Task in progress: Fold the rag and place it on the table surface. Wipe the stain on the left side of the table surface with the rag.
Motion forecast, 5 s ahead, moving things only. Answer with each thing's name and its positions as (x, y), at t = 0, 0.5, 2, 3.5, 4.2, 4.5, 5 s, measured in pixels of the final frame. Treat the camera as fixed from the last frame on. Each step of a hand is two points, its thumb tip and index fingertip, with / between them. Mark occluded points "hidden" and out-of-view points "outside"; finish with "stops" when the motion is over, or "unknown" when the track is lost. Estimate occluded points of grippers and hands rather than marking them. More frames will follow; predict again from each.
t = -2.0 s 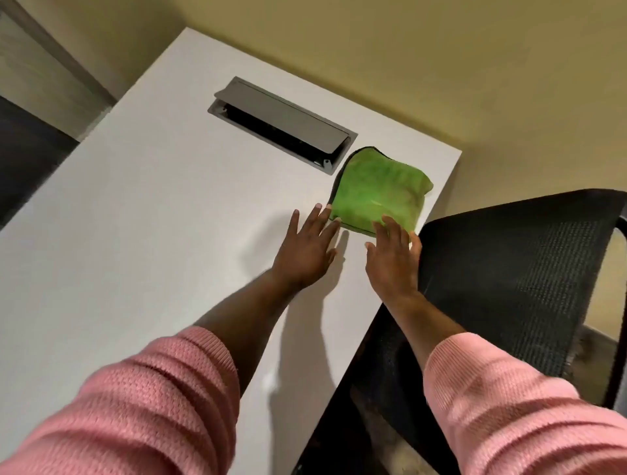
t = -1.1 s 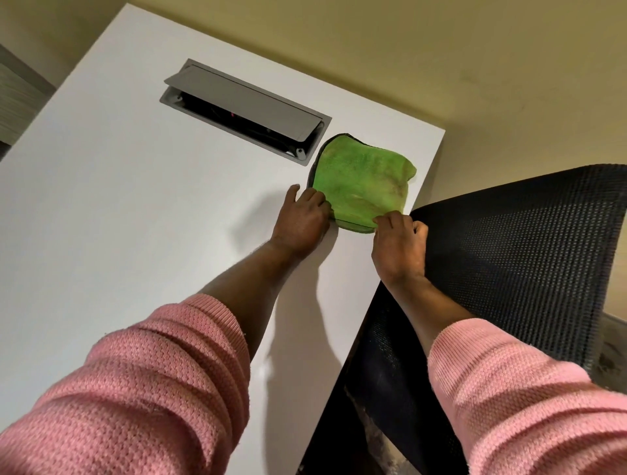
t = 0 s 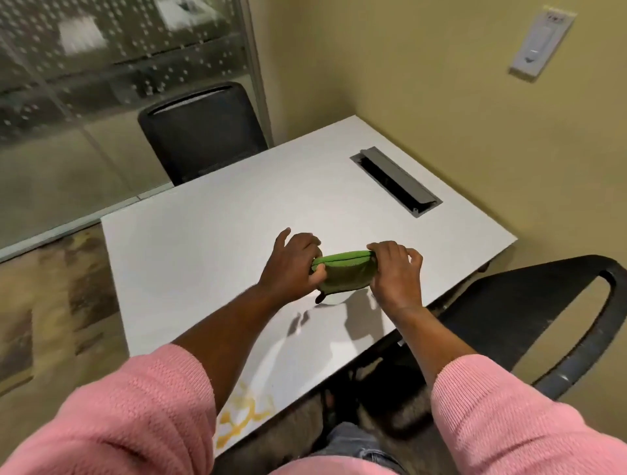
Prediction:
green rag with black trim: (346, 271) (284, 364) (243, 368) (201, 370) (179, 369) (171, 368) (161, 367)
left hand: (319, 270)/(315, 263) (252, 362)/(248, 357) (265, 342)/(236, 335) (217, 346)/(191, 345) (190, 342)/(163, 342) (179, 346)/(151, 356) (170, 344)/(141, 351)
right hand: (381, 275)/(372, 251) (324, 356)/(303, 324) (259, 321)/(246, 308) (231, 322)/(221, 305) (220, 327)/(207, 314) (224, 329)/(207, 313) (220, 326)/(205, 312)

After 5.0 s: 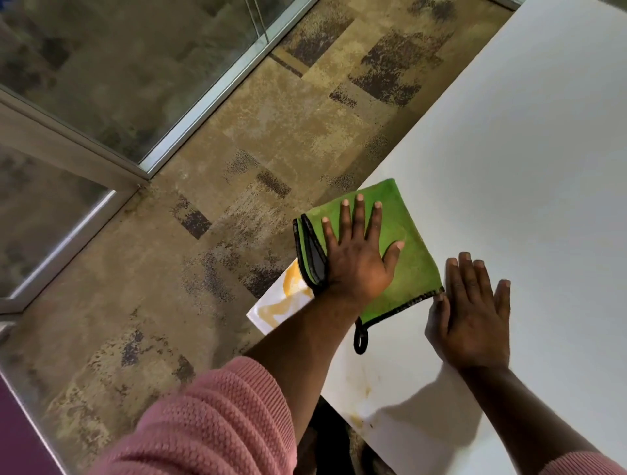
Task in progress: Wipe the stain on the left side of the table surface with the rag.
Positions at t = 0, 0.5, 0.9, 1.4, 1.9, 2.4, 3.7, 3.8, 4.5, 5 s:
green rag with black trim: (366, 253) (368, 246) (361, 292) (366, 317) (365, 347) (392, 434) (319, 352) (298, 324) (350, 365) (395, 336)
left hand: (397, 239)/(373, 203) (393, 228)/(383, 193) (392, 279)/(374, 241) (397, 305)/(381, 263) (398, 337)/(386, 293) (414, 432)/(395, 382) (317, 328)/(290, 294) (308, 299)/(281, 267) (381, 356)/(362, 310) (399, 319)/(405, 279)
right hand: (448, 297)/(460, 261) (447, 298)/(460, 264) (446, 303)/(458, 265) (442, 329)/(457, 289) (441, 324)/(457, 290) (437, 326)/(458, 290) (437, 323)/(459, 288) (437, 323)/(459, 288) (446, 321)/(456, 288) (419, 322)/(438, 290)

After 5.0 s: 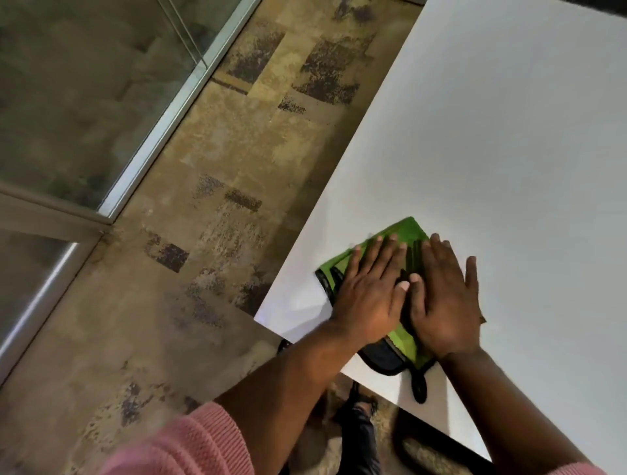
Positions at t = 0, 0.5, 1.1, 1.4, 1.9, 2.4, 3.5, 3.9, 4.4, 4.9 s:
green rag with black trim: (400, 296) (383, 260) (360, 238) (364, 181) (348, 253) (343, 284) (362, 351) (337, 352) (294, 326) (299, 291)
left hand: (399, 280)/(395, 243) (304, 291)/(283, 257) (304, 291)/(283, 256) (304, 291)/(283, 256) (303, 289)/(280, 253) (388, 278)/(356, 234) (405, 370)/(394, 314) (372, 353)/(331, 318) (321, 308)/(270, 289) (324, 263)/(292, 230)
right hand: (418, 277)/(426, 244) (344, 247)/(374, 213) (314, 243)/(332, 205) (313, 184)/(331, 161) (305, 272)/(314, 235) (447, 291)/(457, 261) (454, 292)/(463, 261) (388, 286)/(394, 252) (364, 280)/(369, 246) (362, 278)/(370, 243)

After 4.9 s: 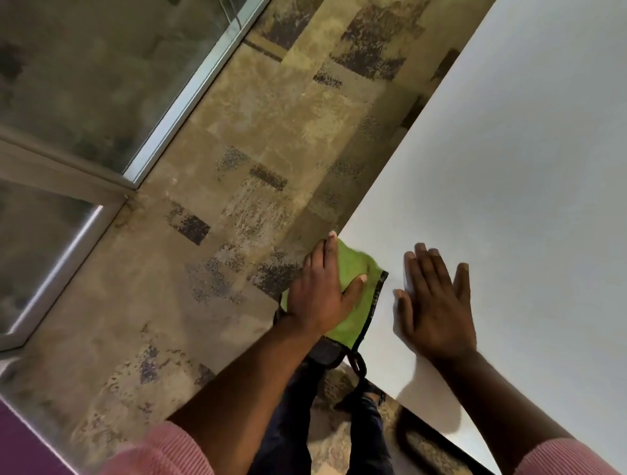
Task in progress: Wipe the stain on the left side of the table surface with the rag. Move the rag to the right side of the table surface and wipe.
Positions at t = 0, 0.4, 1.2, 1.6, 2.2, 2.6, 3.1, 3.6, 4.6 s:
green rag with black trim: (334, 296) (384, 227) (347, 316) (347, 321) (341, 329) (401, 356) (607, 458) outside outside
left hand: (364, 270)/(331, 229) (414, 200)/(381, 159) (405, 334)/(379, 281) (343, 351)/(314, 318) (327, 342)/(320, 333) (368, 332)/(367, 315) (553, 459)/(548, 399) outside outside
right hand: (404, 290)/(416, 252) (403, 292)/(412, 257) (424, 292)/(426, 258) (391, 328)/(372, 301) (392, 333)/(383, 312) (456, 374)/(465, 333) outside outside outside

